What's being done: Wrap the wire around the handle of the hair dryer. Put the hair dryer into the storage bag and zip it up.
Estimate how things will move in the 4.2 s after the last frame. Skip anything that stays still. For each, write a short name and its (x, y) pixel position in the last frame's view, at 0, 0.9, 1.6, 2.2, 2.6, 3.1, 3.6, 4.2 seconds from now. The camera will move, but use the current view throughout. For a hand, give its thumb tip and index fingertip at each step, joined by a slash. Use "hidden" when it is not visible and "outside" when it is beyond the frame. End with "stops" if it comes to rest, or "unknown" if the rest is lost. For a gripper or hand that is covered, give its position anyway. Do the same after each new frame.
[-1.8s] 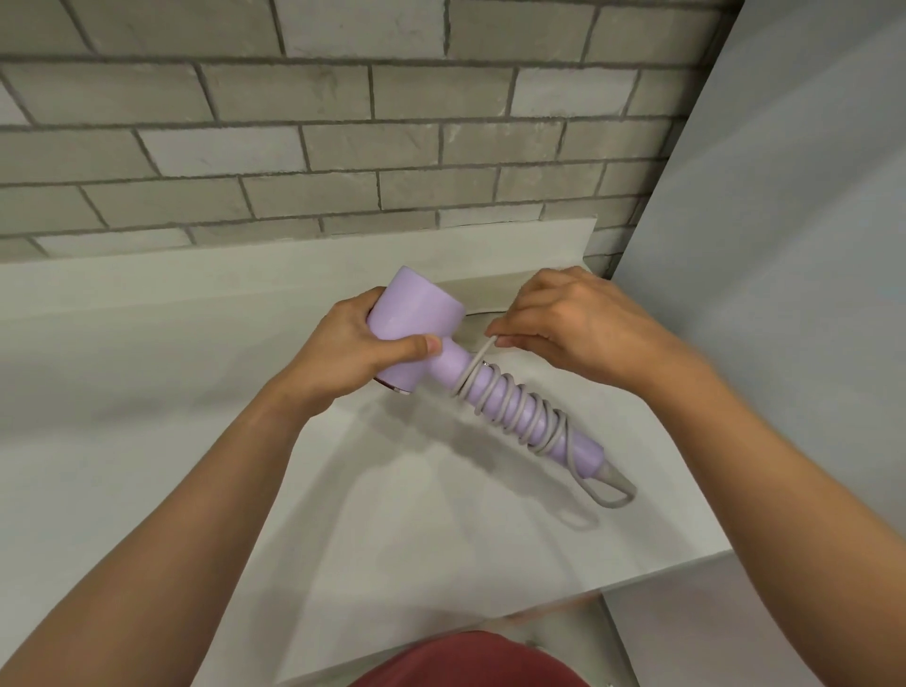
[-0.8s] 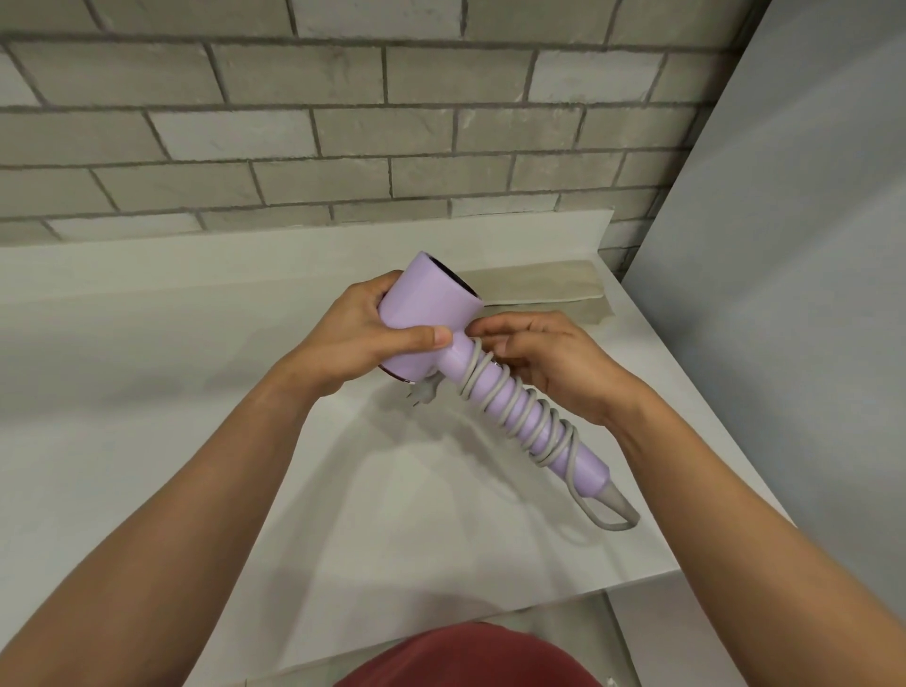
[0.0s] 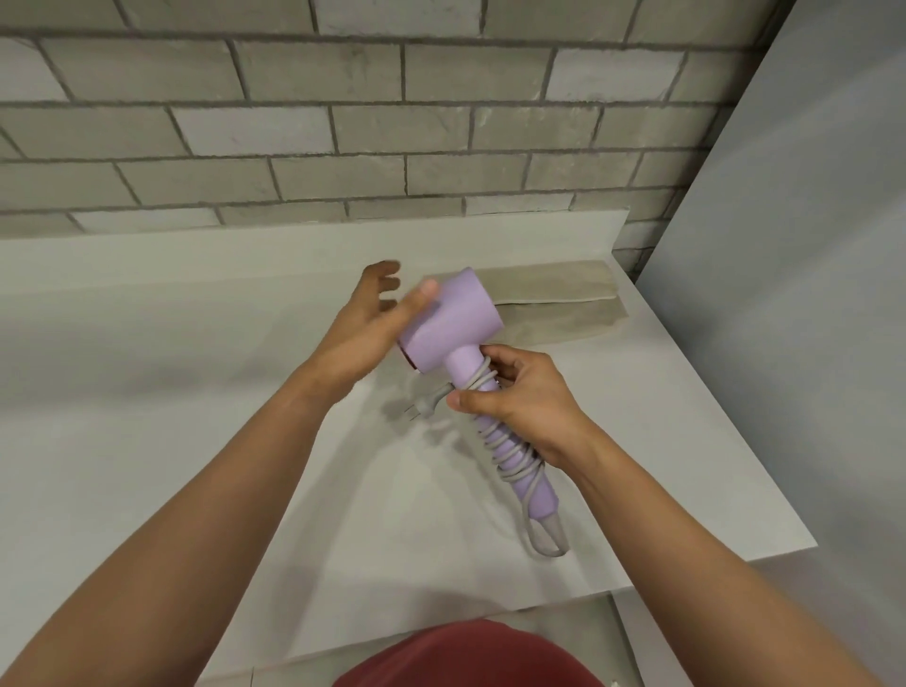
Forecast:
purple hair dryer with grey cord: (480, 390) (395, 414) (388, 412) stops
beige zippered storage bag: (549, 300) (549, 300) (549, 300) (549, 300) (549, 300) (523, 302) (530, 291) (578, 274)
left hand: (434, 286)/(406, 270) (360, 383)/(361, 390) (355, 378)/(346, 389) (337, 386)/(328, 376) (461, 320)/(466, 315) (452, 319)/(445, 306) (451, 243)/(452, 240) (480, 253)/(477, 241)
right hand: (450, 400)/(458, 370) (368, 401)/(384, 395) (357, 392)/(386, 404) (411, 397)/(423, 387) (592, 328)/(585, 326) (612, 315)/(589, 285) (612, 265)/(607, 262) (704, 303)/(705, 298)

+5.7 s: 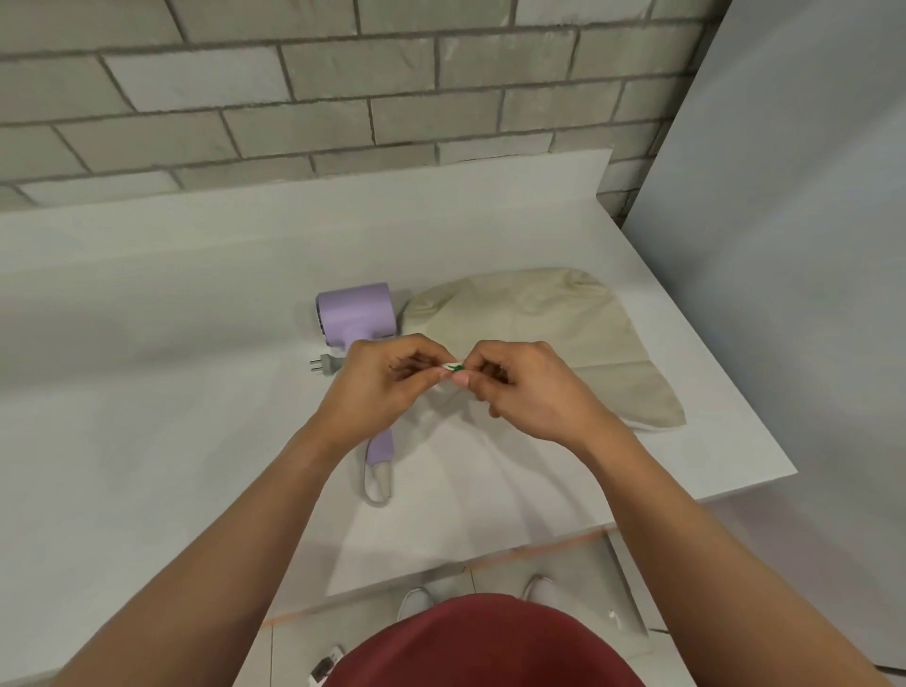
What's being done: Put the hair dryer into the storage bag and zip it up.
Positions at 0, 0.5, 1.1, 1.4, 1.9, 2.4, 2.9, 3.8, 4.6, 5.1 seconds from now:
beige zippered storage bag: (545, 333) (537, 334) (515, 321) (513, 318) (522, 329) (519, 332) (518, 347) (528, 343) (505, 345) (514, 323)
left hand: (445, 372)/(452, 360) (450, 362)/(461, 354) (418, 328)/(422, 327) (410, 318)/(412, 315) (407, 309)/(413, 308) (424, 326)/(431, 325) (467, 340)/(439, 311) (455, 309)/(467, 307) (444, 383)/(455, 291) (426, 349)/(431, 263)
right hand: (455, 374)/(469, 387) (500, 366)/(501, 375) (562, 362)/(560, 374) (612, 368)/(610, 382) (680, 400)/(681, 417) (582, 389)/(570, 387) (615, 342)/(619, 342) (608, 310)/(600, 316) (560, 381)/(563, 312) (478, 361)/(474, 361)

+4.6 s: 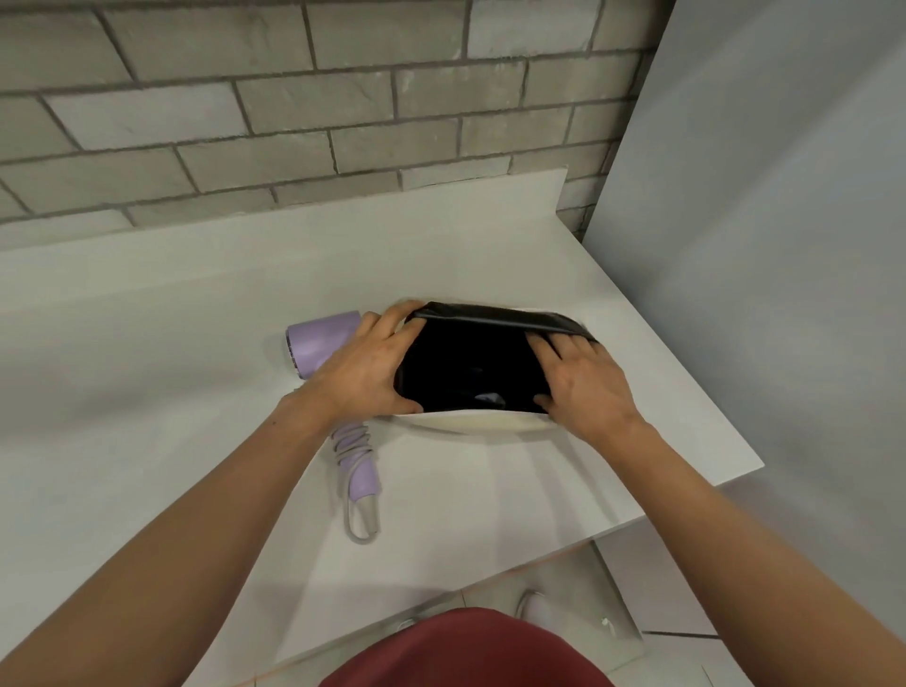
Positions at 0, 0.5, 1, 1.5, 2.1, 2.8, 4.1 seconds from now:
purple hair dryer with grey cord: (344, 414) (344, 414) (338, 401) (381, 433) (460, 409) (517, 377) (480, 396)
beige zippered storage bag: (481, 365) (489, 343) (471, 340) (469, 334) (466, 310) (450, 354) (481, 383)
left hand: (424, 408)/(429, 316) (403, 376)/(402, 289) (379, 355)/(397, 277) (381, 337)/(403, 265) (371, 345)/(390, 276) (397, 416)/(411, 324) (409, 454)/(410, 365)
right hand: (538, 396)/(535, 329) (457, 385)/(453, 385) (300, 423)/(332, 372) (367, 456)/(375, 425) (452, 429)/(439, 417) (497, 368)/(493, 377) (494, 429)/(498, 389)

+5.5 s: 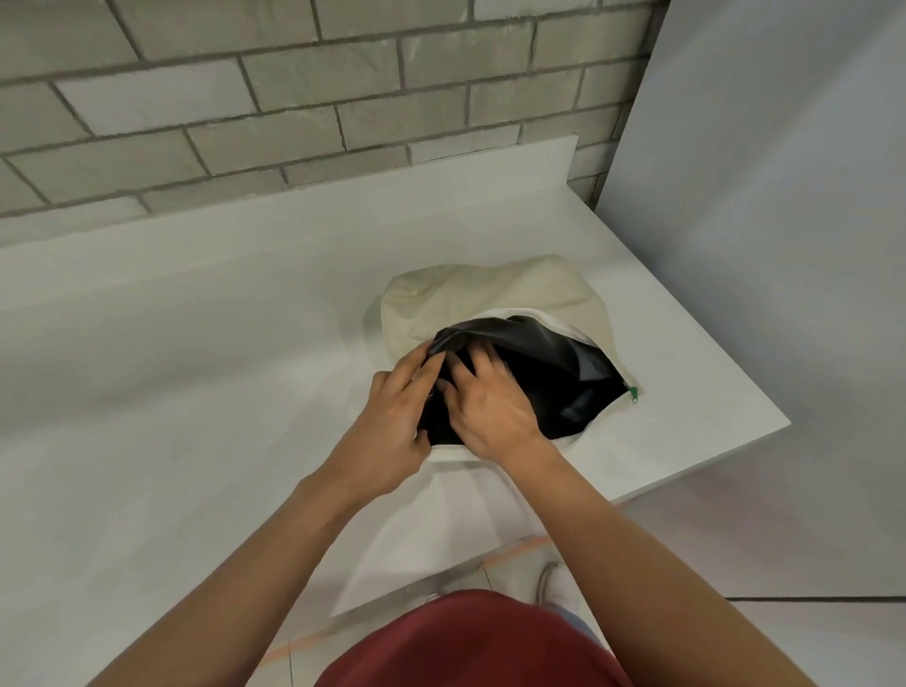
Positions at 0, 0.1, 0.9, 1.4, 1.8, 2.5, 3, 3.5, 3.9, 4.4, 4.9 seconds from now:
beige zippered storage bag: (503, 351) (497, 345) (481, 346) (484, 322) (483, 330) (486, 347) (495, 353) (494, 353) (495, 346) (491, 334) (496, 345)
left hand: (420, 428)/(443, 347) (415, 424)/(440, 346) (392, 398)/(402, 334) (347, 373)/(357, 354) (366, 394)/(347, 380) (655, 377)/(628, 370) (608, 370)/(613, 379) (577, 377)/(585, 385) (515, 391)/(520, 402) (460, 390)/(464, 398) (423, 409)/(428, 419)
right hand: (444, 378)/(446, 353) (435, 376)/(439, 348) (600, 404)/(591, 366) (638, 370)/(627, 352) (636, 359)/(625, 343) (637, 372)/(630, 363) (644, 369)/(639, 360) (588, 390)/(582, 366) (612, 389)/(599, 369) (541, 368)/(530, 364) (487, 391)/(480, 384)

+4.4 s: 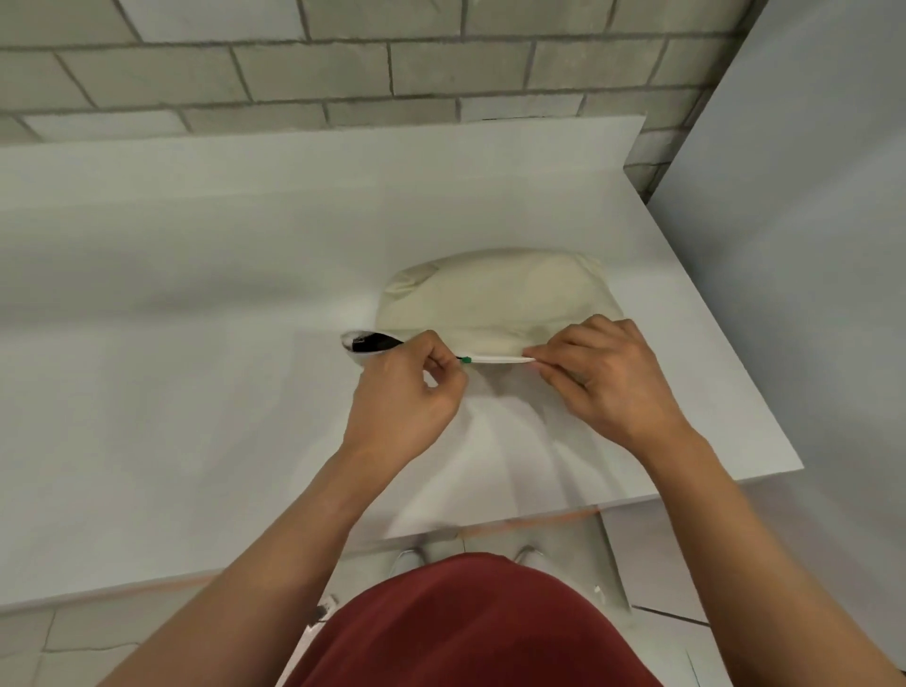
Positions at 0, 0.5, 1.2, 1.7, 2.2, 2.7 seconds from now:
beige zippered storage bag: (498, 314) (500, 327) (495, 328) (495, 322) (503, 320) (520, 299)
left hand: (454, 365)/(457, 374) (413, 377)/(416, 388) (326, 343)/(328, 354) (348, 322)/(341, 320) (434, 349)/(407, 304) (454, 317)/(448, 299)
right hand: (543, 358)/(534, 352) (482, 372)/(478, 363) (576, 433)/(552, 403) (640, 371)/(638, 361) (599, 329)/(651, 303) (608, 318)/(611, 279)

